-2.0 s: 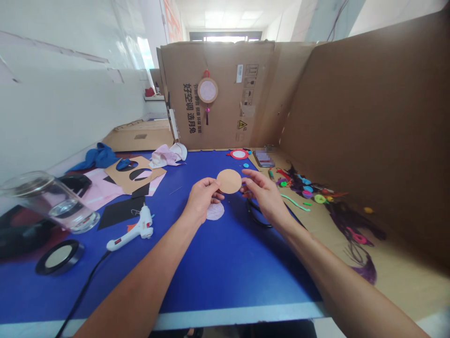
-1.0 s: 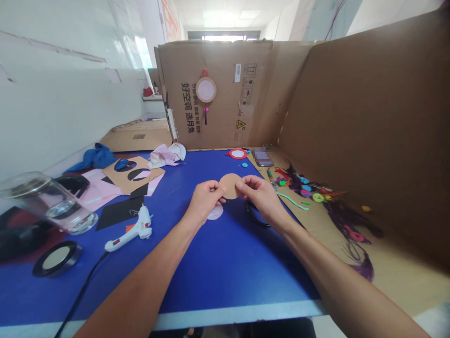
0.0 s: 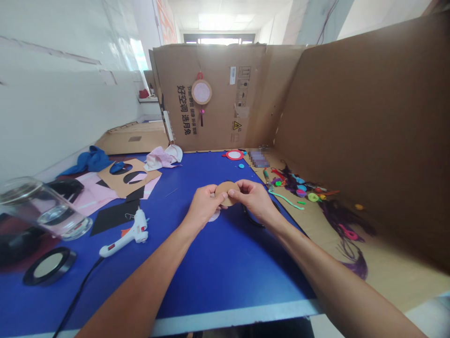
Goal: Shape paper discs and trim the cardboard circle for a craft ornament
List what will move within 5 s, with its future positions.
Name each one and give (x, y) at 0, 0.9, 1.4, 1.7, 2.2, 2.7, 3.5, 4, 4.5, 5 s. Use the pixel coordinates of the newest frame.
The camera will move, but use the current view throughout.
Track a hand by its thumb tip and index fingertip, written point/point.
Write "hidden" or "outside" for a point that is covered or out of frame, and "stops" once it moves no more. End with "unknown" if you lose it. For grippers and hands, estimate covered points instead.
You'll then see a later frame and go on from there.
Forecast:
brown cardboard circle: (226, 194) (229, 190) (232, 185) (222, 253) stops
lilac paper disc: (212, 214) (212, 214) (212, 214) (212, 214) (212, 214) (210, 214) (206, 200) (217, 202) (217, 200) (213, 204)
left hand: (230, 194)/(228, 195) (227, 192)/(225, 196) (212, 183)/(212, 185) (208, 194)/(210, 192) (210, 213)/(212, 196) (213, 213)/(213, 197) (208, 197)/(207, 198) (219, 197)/(217, 197) (215, 192)/(211, 196) (216, 195)/(215, 197)
right hand: (227, 192)/(233, 192) (231, 186)/(235, 191) (235, 182)/(239, 188) (226, 207)/(229, 209) (224, 207)/(221, 204) (219, 208)/(218, 207) (217, 197)/(221, 196) (219, 195)/(221, 196) (219, 193)/(221, 195) (218, 196)/(222, 198)

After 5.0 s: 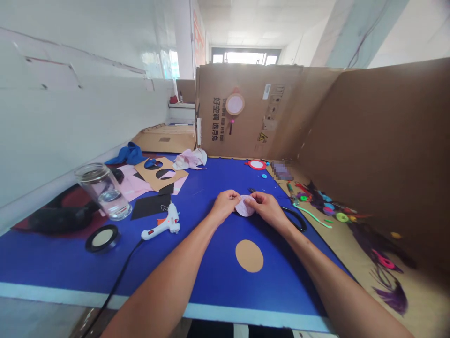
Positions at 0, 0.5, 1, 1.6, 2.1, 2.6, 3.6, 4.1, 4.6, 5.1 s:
lilac paper disc: (245, 206) (248, 202) (248, 201) (253, 196) (252, 193) (238, 185) (249, 196) stops
left hand: (242, 198)/(241, 201) (244, 198)/(239, 201) (245, 196)/(240, 196) (238, 189)/(237, 190) (241, 201)/(251, 185) (238, 185)/(237, 185) (250, 196)/(250, 196) (245, 190)/(244, 193) stops
right hand: (245, 200)/(247, 202) (248, 195)/(250, 199) (247, 197)/(248, 200) (252, 190)/(253, 195) (254, 190)/(253, 192) (256, 192)/(255, 190) (250, 193)/(251, 194) stops

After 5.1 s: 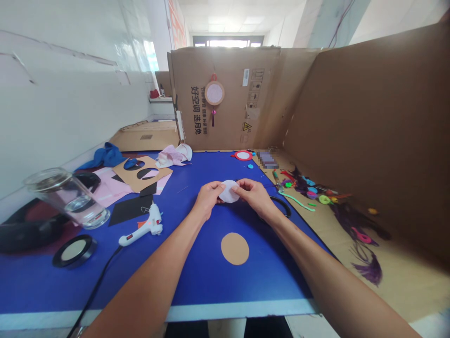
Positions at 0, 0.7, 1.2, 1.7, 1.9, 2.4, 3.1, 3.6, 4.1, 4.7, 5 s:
left hand: (228, 184)/(227, 188) (230, 186)/(229, 190) (220, 181)/(221, 182) (235, 184)/(241, 186) (237, 189)/(238, 184) (230, 185)/(232, 185) (228, 184)/(229, 183) (229, 185)/(227, 185) stops
right hand: (232, 187)/(235, 190) (232, 188)/(235, 190) (236, 183)/(238, 187) (236, 180)/(235, 184) (237, 178)/(233, 182) (232, 186)/(233, 187) stops

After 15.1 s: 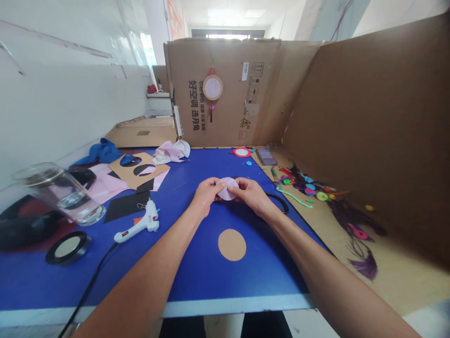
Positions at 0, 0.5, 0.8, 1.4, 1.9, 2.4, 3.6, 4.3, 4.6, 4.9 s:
lilac paper disc: (227, 189) (228, 192) (228, 191) (241, 178) (229, 191) (215, 209) stops
left hand: (228, 183)/(223, 186) (230, 183)/(225, 187) (226, 178)/(225, 185) (187, 165)/(188, 166) (230, 186)/(224, 187) (212, 201)/(209, 201) (205, 190)/(211, 185) stops
right hand: (226, 187)/(230, 190) (228, 184)/(231, 187) (228, 185)/(232, 187) (243, 171)/(245, 176) (230, 184)/(231, 187) (244, 190)/(245, 184) (220, 180)/(219, 183) (233, 178)/(233, 181) (257, 163)/(257, 165) (255, 174)/(255, 175)

